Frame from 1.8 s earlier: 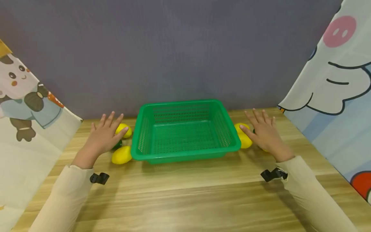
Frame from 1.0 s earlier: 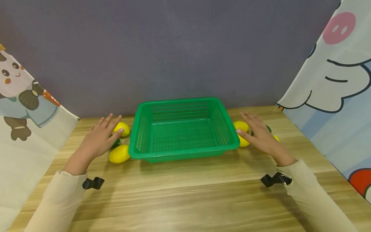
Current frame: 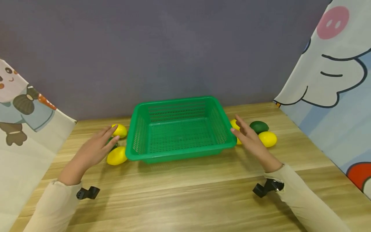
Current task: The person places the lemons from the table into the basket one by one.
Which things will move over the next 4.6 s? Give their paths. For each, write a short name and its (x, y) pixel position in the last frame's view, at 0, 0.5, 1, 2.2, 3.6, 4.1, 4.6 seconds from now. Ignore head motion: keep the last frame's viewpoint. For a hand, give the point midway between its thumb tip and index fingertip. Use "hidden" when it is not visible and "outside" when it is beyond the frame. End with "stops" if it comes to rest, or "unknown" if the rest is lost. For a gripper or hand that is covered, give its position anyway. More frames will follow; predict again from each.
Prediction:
yellow lemon: (117, 156) (117, 156) (117, 156) (119, 157) (112, 142) (114, 133) (120, 124)
left hand: (117, 132) (121, 142) (123, 148) (127, 155) (117, 139) (119, 132) (126, 122)

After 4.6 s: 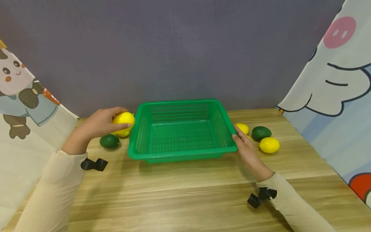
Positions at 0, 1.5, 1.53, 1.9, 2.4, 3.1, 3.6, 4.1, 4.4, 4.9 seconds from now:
yellow lemon: (123, 122) (148, 112) (149, 111) (152, 110) (157, 109) (161, 111) (162, 115) (161, 121) (161, 124) (161, 127)
left hand: (129, 121) (153, 106) (154, 106) (158, 104) (162, 104) (164, 105) (166, 110) (166, 119) stops

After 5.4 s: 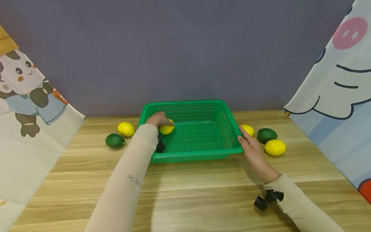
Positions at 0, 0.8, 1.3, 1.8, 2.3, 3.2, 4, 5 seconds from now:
left hand: (170, 122) (171, 119) (170, 114) (165, 109) (160, 105) (139, 102) (123, 113) (118, 122)

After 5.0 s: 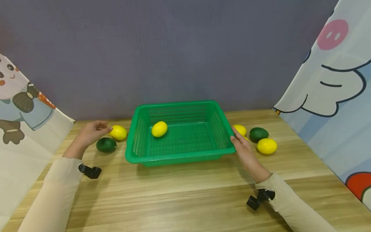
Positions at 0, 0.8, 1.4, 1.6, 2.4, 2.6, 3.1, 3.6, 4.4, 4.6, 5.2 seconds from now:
dark green lime: (106, 145) (106, 145) (107, 146) (107, 145) (107, 146) (107, 146) (105, 146) (102, 144) (102, 137) (104, 135) (108, 127)
left hand: (109, 125) (110, 132) (112, 136) (112, 138) (111, 141) (110, 141) (108, 141) (105, 138) (105, 132) (106, 131) (111, 122)

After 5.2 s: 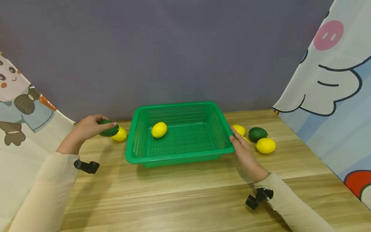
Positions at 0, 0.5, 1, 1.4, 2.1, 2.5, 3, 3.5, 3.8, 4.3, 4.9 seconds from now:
dark green lime: (108, 128) (113, 124) (122, 120) (127, 118) (141, 115) (151, 114) (163, 113) (168, 113) (172, 114) (176, 115) (179, 120)
left hand: (111, 123) (116, 117) (126, 114) (132, 113) (145, 109) (156, 109) (167, 107) (173, 108) (177, 107) (180, 108) (184, 116)

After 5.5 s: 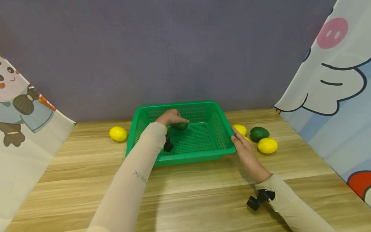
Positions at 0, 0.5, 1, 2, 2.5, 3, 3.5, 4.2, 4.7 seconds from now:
dark green lime: (179, 124) (180, 129) (180, 133) stops
left hand: (186, 122) (186, 126) (186, 128) (185, 119) (175, 108) (154, 103) (133, 106) (118, 123) (121, 126)

